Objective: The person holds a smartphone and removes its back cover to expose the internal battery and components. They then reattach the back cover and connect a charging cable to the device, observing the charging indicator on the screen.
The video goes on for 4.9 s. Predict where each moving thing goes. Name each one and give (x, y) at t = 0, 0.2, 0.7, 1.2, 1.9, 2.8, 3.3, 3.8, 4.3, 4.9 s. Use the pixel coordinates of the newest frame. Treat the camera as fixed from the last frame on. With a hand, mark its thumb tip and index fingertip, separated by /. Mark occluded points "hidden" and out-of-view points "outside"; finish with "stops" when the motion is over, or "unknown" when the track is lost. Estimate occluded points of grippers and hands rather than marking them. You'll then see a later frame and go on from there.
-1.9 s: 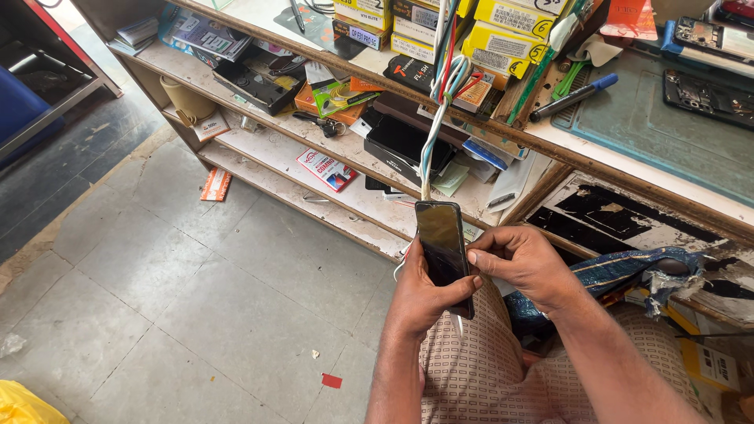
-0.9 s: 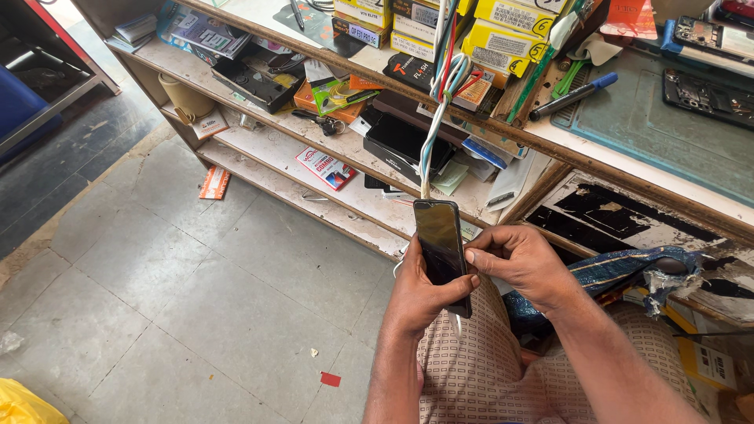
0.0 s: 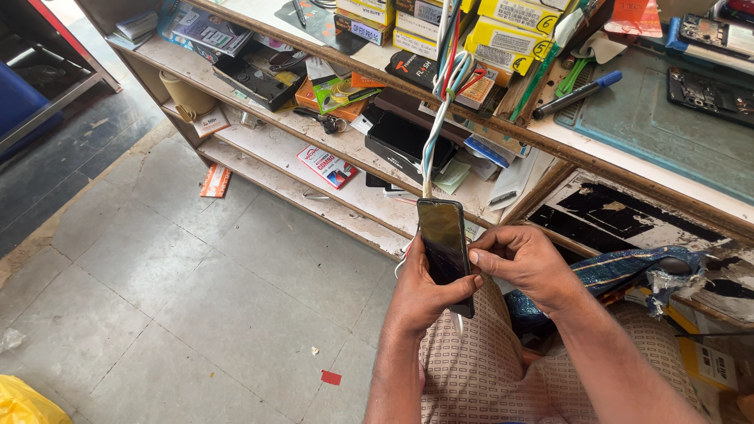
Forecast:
black smartphone with exposed battery: (445, 253) (446, 254) (432, 253) (385, 254) (388, 252) (390, 252) (398, 248) (424, 230) (423, 229) (393, 255)
left hand: (478, 281)/(454, 231) (480, 280)/(457, 234) (459, 268)/(414, 201) (333, 266)/(397, 200) (343, 259)/(401, 199) (347, 258)/(406, 204) (380, 257)/(409, 208) (423, 242)/(413, 214) (413, 241)/(409, 216) (346, 263)/(396, 203)
right hand: (474, 258)/(470, 258) (475, 259)/(472, 258) (456, 268)/(444, 258) (428, 303)/(416, 282) (426, 307)/(412, 284) (426, 306)/(414, 284) (426, 303)/(421, 274) (456, 253)/(453, 237) (453, 255)/(452, 240) (417, 288)/(413, 265)

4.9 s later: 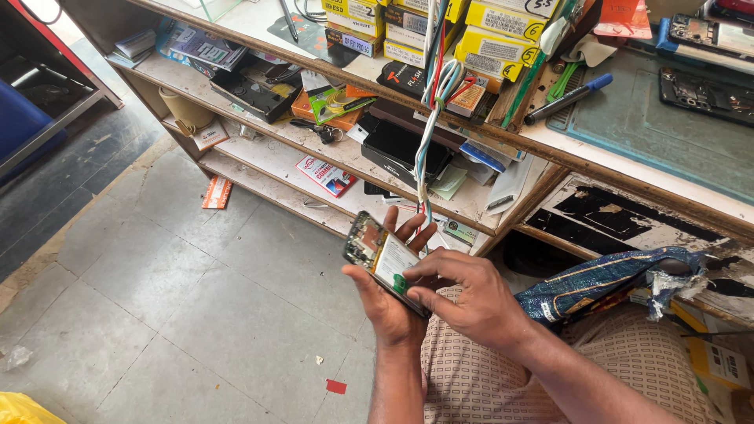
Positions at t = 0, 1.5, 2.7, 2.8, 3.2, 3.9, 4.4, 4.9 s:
black smartphone with exposed battery: (389, 264) (413, 269) (348, 279) (349, 278) (353, 278) (383, 270) (427, 278) (433, 278)
white charging cable: (424, 230) (424, 230) (430, 293) (430, 293) (430, 294) (432, 259) (423, 265) (423, 265)
left hand: (341, 274)/(391, 212) (400, 292)/(417, 218) (287, 305)/(337, 230) (288, 303)/(338, 231) (293, 299)/(344, 231) (324, 280)/(390, 214) (397, 295)/(435, 226) (421, 310)/(438, 226)
right hand: (414, 297)/(410, 274) (414, 257)/(414, 242) (414, 297)/(416, 288) (414, 298)/(417, 289) (416, 299)/(424, 295) (443, 260)/(441, 255) (434, 264)/(434, 251) (433, 270)/(437, 257)

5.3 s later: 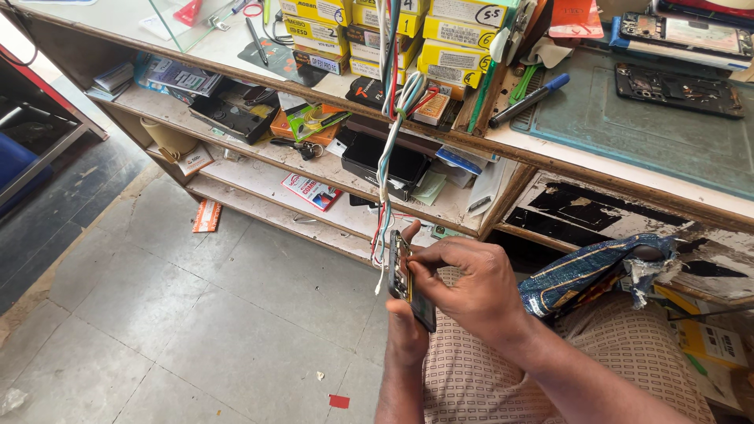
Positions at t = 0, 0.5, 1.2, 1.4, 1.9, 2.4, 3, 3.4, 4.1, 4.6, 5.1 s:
black smartphone with exposed battery: (409, 281) (416, 293) (422, 296) (424, 296) (408, 280) (386, 267) (413, 258) (428, 266) (430, 267) (447, 269) (554, 300)
left hand: (386, 307)/(412, 227) (356, 280)/(445, 263) (368, 276)/(444, 265) (364, 275)/(442, 262) (361, 268)/(404, 241) (354, 269)/(391, 245) (419, 262)/(407, 232) (455, 283)/(425, 234) (462, 293)/(425, 235) (480, 296)/(438, 232) (597, 347)/(544, 251)
right hand: (414, 271)/(414, 262) (430, 270)/(421, 225) (429, 267)/(421, 254) (430, 267)/(420, 256) (416, 275)/(416, 245) (405, 298)/(407, 278) (431, 266)/(427, 251) (445, 260)/(437, 257) (451, 262)/(447, 264) (470, 267)/(466, 270) (592, 310)/(581, 302)

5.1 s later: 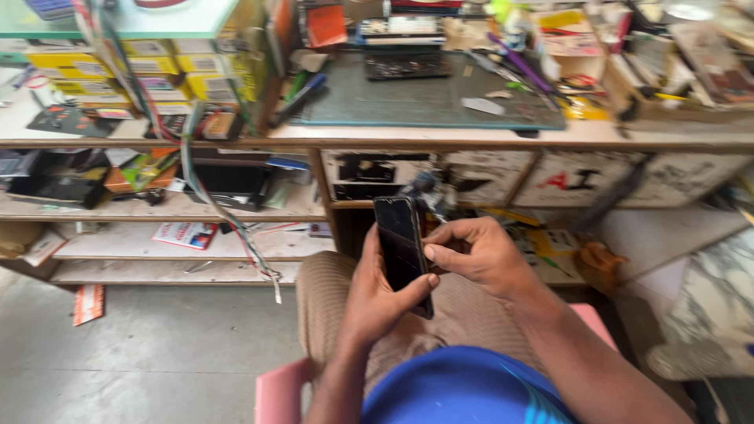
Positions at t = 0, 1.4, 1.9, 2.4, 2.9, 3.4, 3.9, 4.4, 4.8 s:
black smartphone with exposed battery: (403, 253) (480, 272) stops
left hand: (433, 279)/(390, 216) (509, 315)/(465, 229) (508, 316)/(465, 229) (512, 318)/(467, 230) (512, 320)/(465, 227) stops
right hand: (431, 252)/(426, 249) (508, 282)/(503, 280) stops

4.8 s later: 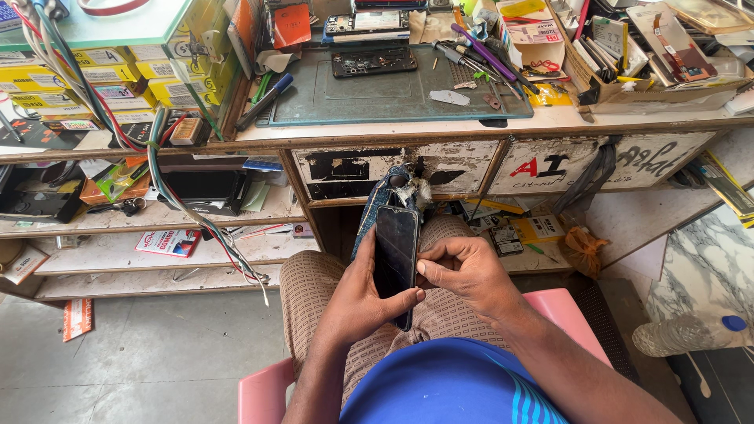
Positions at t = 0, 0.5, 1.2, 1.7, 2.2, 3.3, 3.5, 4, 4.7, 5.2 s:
black smartphone with exposed battery: (396, 261) (396, 262) (395, 262) (397, 262) (397, 255) (400, 253) (398, 254) (388, 256) (387, 253) (186, 263)
left hand: (427, 300)/(378, 220) (425, 298)/(378, 221) (423, 298)/(378, 220) (425, 296)/(378, 219) (433, 282)/(375, 213) (382, 279)/(373, 210) (393, 273)/(377, 214) (418, 287)/(360, 215) (419, 276)/(358, 209) (208, 259)/(178, 238)
right hand: (422, 266)/(418, 266) (423, 266)/(418, 265) (423, 266)/(419, 267) (425, 265)/(419, 261) (432, 259)/(425, 253) (435, 241)/(425, 240) (433, 243)/(423, 240) (423, 252)/(414, 247) (419, 261)/(412, 255) (381, 339)/(367, 330)

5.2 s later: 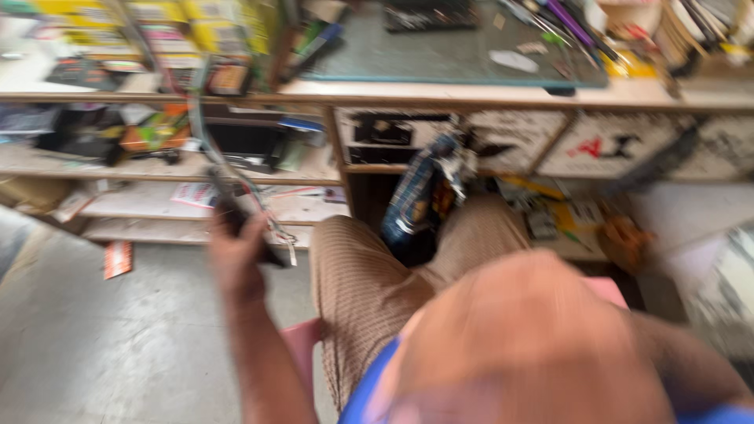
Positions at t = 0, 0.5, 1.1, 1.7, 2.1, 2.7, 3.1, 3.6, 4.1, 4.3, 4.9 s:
black smartphone with exposed battery: (242, 218) (207, 247) (204, 238) (210, 237) (218, 235) (166, 253) (161, 253) (176, 265) stops
white charging cable: (291, 249) (291, 249) (291, 249) (291, 250) (299, 240) (284, 199) (281, 210) (234, 253) (218, 263) stops
left hand: (264, 217)/(235, 193) (227, 236)/(210, 224) (217, 228)/(196, 218) (222, 227)/(205, 216) (231, 225)/(216, 215) (168, 242)/(160, 230) (161, 242)/(157, 229) (146, 268)/(175, 235) stops
right hand: (474, 322)/(461, 312) (407, 336)/(395, 313) (290, 218)/(288, 210) (284, 223)/(288, 220) (287, 215)/(298, 214) (302, 195)/(306, 203) (285, 186)/(278, 189) (238, 258)/(238, 249) (226, 269)/(227, 260) stops

